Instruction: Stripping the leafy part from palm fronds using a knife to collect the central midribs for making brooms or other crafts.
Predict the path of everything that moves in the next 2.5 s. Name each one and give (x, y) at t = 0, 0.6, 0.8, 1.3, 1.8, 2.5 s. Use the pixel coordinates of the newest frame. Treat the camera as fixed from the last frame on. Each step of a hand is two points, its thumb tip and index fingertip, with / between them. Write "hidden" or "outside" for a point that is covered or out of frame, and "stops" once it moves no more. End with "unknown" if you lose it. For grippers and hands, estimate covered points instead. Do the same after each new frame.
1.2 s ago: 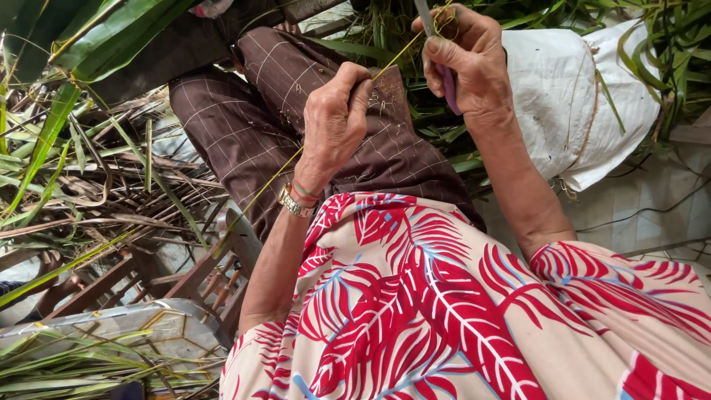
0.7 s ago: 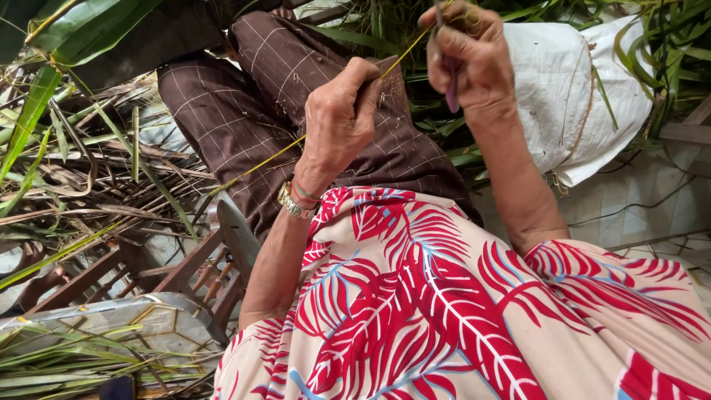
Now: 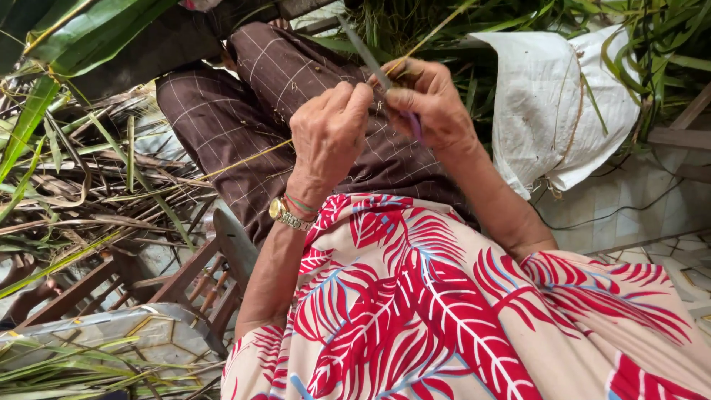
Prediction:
knife with purple handle: (387, 84) (459, 40) (483, 22) (383, 72) (455, 24) (502, 4)
thin yellow-green palm midrib: (339, 106) (342, 109) (326, 113) (362, 87) (358, 111) (328, 108)
left hand: (367, 91)/(362, 100) (322, 114)/(328, 117) (307, 122)/(313, 135) (363, 82)/(369, 88) (352, 117)/(352, 132) (317, 122)/(322, 125)
right hand: (383, 94)/(376, 81) (455, 6)/(444, 1) outside (380, 84)/(379, 63) (451, 15)/(439, 2) outside

